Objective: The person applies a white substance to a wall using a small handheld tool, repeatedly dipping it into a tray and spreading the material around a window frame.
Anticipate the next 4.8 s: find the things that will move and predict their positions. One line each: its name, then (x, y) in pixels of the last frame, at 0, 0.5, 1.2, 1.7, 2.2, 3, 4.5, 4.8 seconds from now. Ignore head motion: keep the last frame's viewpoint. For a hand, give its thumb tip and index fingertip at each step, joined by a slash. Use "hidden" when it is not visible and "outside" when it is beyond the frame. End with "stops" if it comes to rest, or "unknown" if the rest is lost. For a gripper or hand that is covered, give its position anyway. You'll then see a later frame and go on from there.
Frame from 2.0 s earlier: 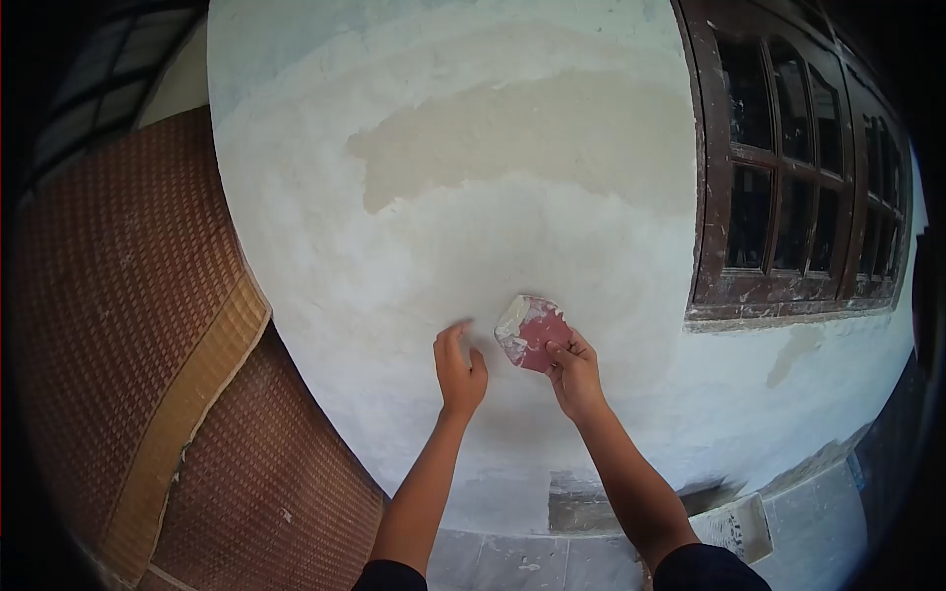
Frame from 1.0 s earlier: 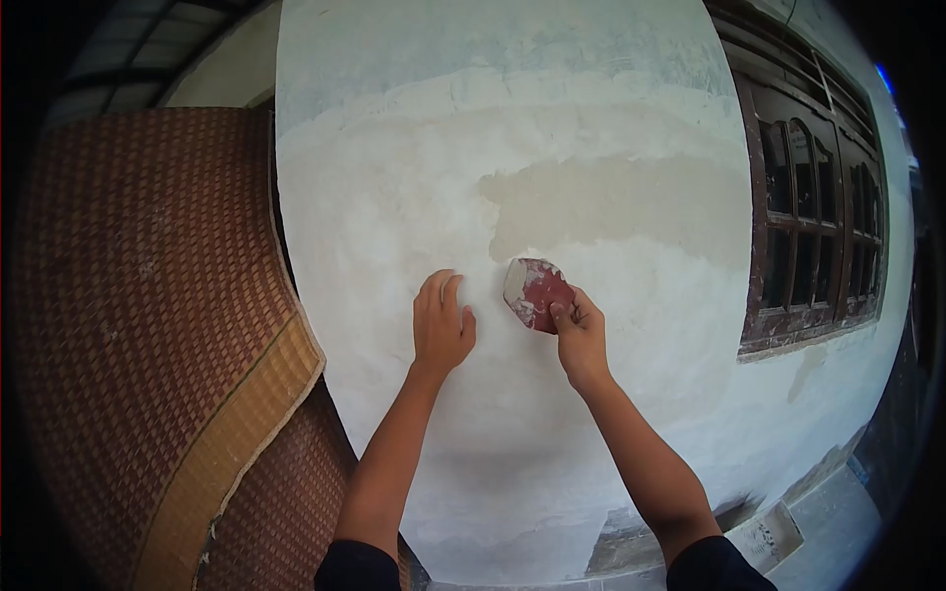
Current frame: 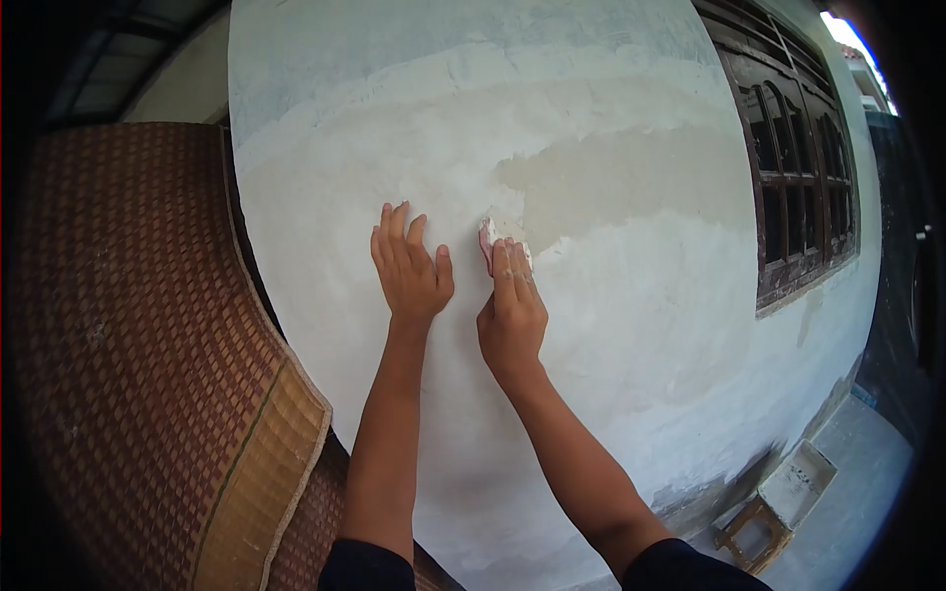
red plastic putty scraper: (500, 251) (487, 239) (533, 218) (512, 191) (550, 157) (560, 162) (551, 178) (542, 196)
left hand: (442, 246)/(426, 216) (412, 245)/(387, 226) (431, 230)/(410, 206) (446, 227)/(427, 202) (447, 229)/(429, 203) (454, 231)/(426, 184) stops
right hand: (507, 279)/(499, 240) (467, 273)/(472, 236) (556, 225)/(564, 176) (538, 185)/(527, 141) (569, 157)/(570, 118) (580, 160)/(582, 121) (579, 181)/(581, 141) (573, 195)/(573, 157)

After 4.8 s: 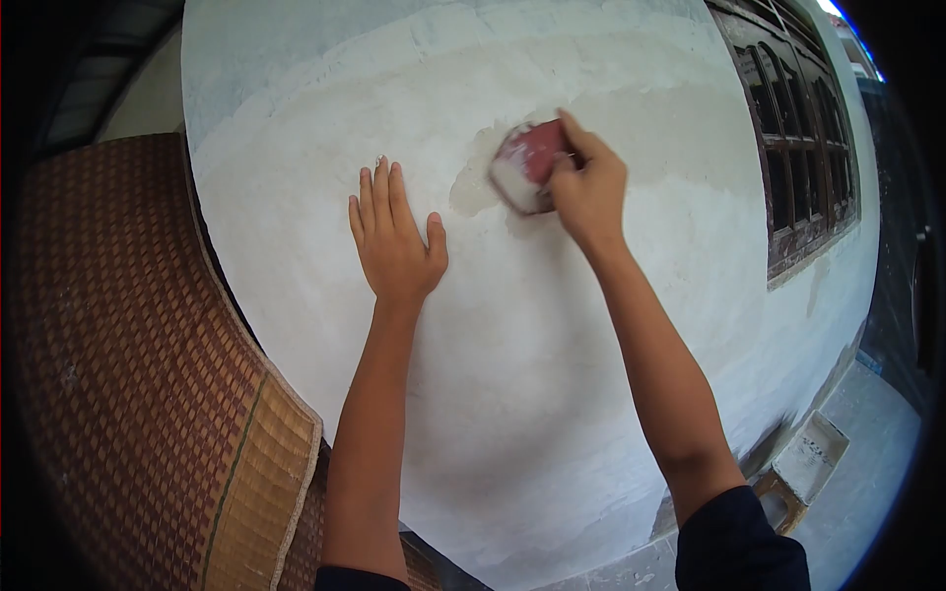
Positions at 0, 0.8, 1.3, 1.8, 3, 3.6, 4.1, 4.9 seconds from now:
red plastic putty scraper: (529, 167) (549, 132) (538, 144) (528, 171) (554, 140) (588, 170) (687, 281) (809, 402)
right hand: (565, 163)/(562, 119) (570, 129)/(569, 88) (566, 136)/(563, 93) (560, 156)/(542, 115) (582, 130)/(581, 92) (621, 162)/(618, 128) (709, 276)/(703, 256) (821, 398)/(821, 387)

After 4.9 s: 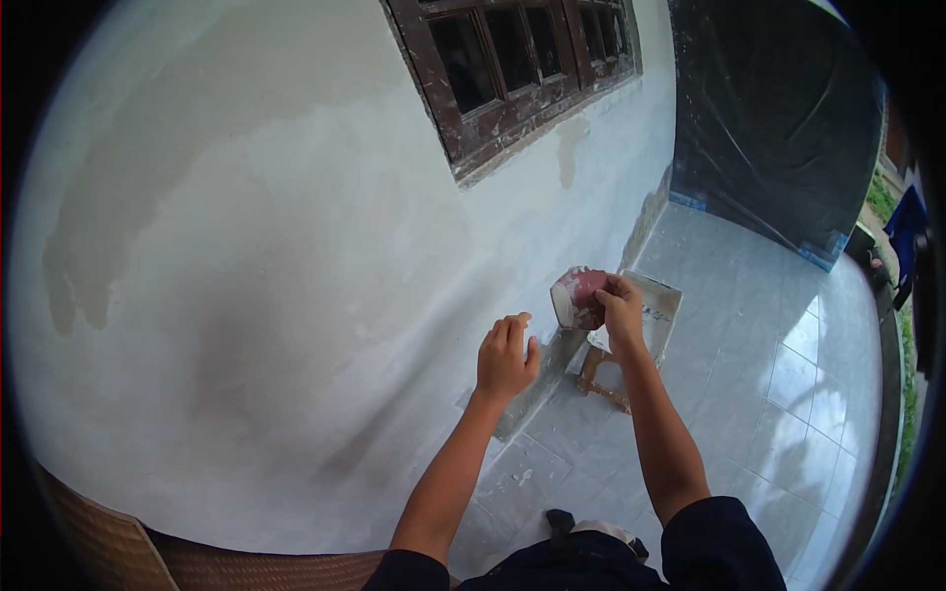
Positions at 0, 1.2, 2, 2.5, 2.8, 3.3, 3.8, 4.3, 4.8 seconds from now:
red plastic putty scraper: (579, 298) (626, 322) (642, 313) (642, 300) (632, 280) (628, 282) (627, 284) (626, 284) (629, 293)
left hand: (530, 339)/(528, 318) (583, 340)/(582, 329) (617, 330)/(612, 321) (609, 333)/(599, 322) (597, 347)/(580, 340) (599, 344)/(579, 355) (601, 342)/(584, 354) stops
right hand: (597, 292)/(595, 276) (635, 325)/(637, 316) (647, 314)/(648, 310) (649, 300)/(648, 296) (637, 281)/(635, 276) (633, 282)/(629, 278) stops

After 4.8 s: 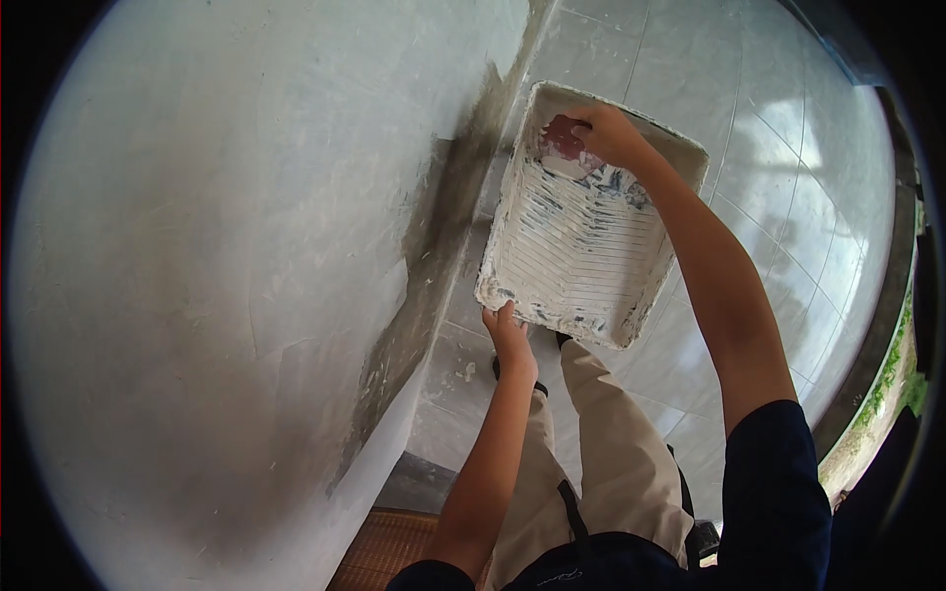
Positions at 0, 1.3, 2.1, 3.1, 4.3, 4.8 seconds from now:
red plastic putty scraper: (566, 139) (579, 158) (567, 216) (415, 369) hidden hidden
left hand: (509, 301)/(488, 300) (513, 302)/(489, 300) (502, 299)/(492, 299) (336, 439)/(297, 380) unknown
right hand: (575, 129)/(561, 115) (590, 152)/(582, 133) (579, 205)/(573, 183) (480, 380)/(438, 295) unknown

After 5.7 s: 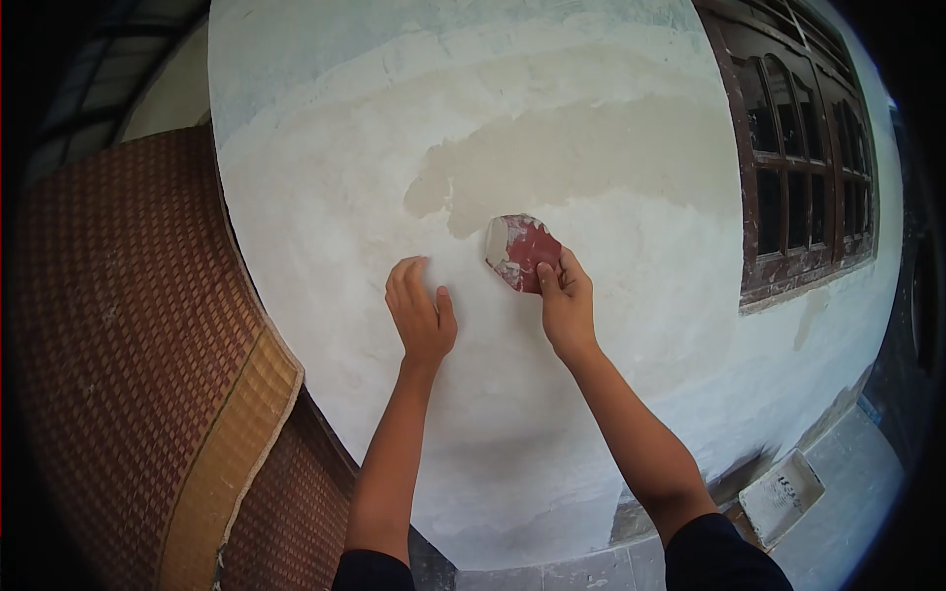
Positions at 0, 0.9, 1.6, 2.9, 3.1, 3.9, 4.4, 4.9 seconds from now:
red plastic putty scraper: (522, 253) (428, 245) (448, 198) (466, 179) (447, 193) (483, 143) (435, 197) (475, 143)
left hand: (442, 287)/(424, 259) (383, 244)/(356, 212) (386, 226)/(365, 191) (385, 216)/(359, 184) stops
right hand: (541, 263)/(535, 242) (421, 274)/(412, 249) (479, 208)/(465, 155) (487, 168)/(469, 131) (471, 183)/(447, 145) (506, 136)/(494, 95) (460, 186)/(437, 149) (495, 136)/(489, 94)

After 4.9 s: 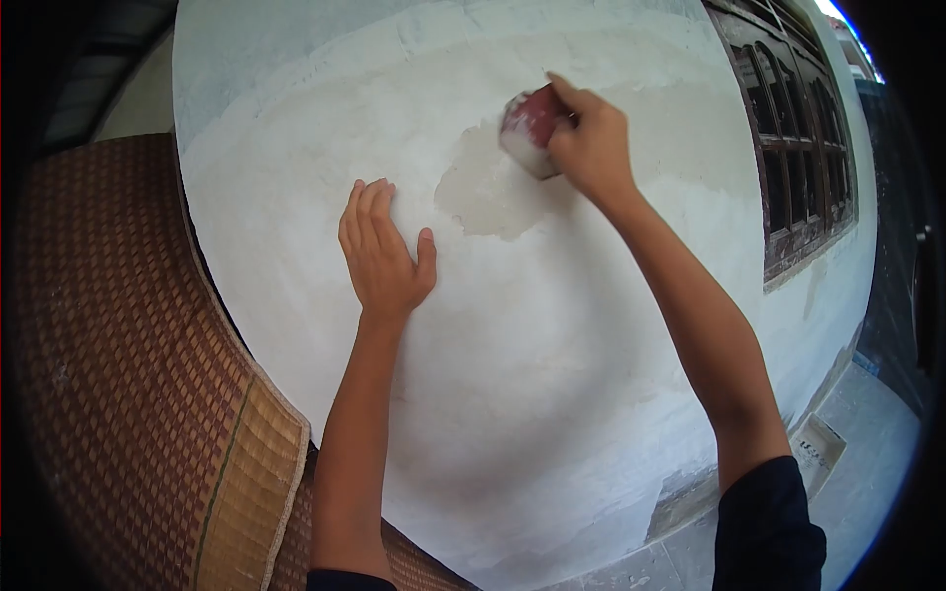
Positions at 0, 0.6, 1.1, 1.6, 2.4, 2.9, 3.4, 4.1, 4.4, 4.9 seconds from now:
red plastic putty scraper: (535, 131) (528, 157) (499, 179) (529, 131) (492, 195) (559, 145) (498, 172) (539, 163) (561, 175) (482, 198)
right hand: (561, 123)/(549, 77) (558, 141)/(543, 100) (535, 169)/(507, 123) (563, 120)/(547, 76) (522, 179)/(491, 142) (587, 146)/(577, 98) (525, 156)/(503, 114) (571, 154)/(565, 112) (588, 172)/(587, 125) (513, 186)/(492, 143)

